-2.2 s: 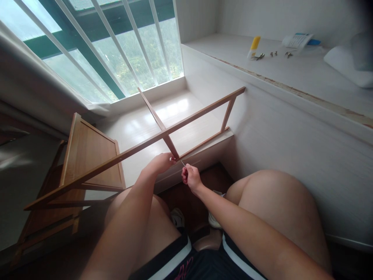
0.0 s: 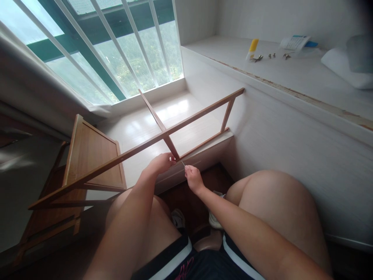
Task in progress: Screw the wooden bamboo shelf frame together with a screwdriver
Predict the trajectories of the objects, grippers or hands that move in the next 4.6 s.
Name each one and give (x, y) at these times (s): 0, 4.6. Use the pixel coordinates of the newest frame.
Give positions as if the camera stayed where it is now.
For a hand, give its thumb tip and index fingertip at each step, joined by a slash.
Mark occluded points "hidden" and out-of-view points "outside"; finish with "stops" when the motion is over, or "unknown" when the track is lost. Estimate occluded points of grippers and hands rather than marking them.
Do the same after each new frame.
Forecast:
bamboo shelf panel: (52, 209) (28, 217)
left hand: (175, 163)/(173, 162) (32, 230)/(42, 229)

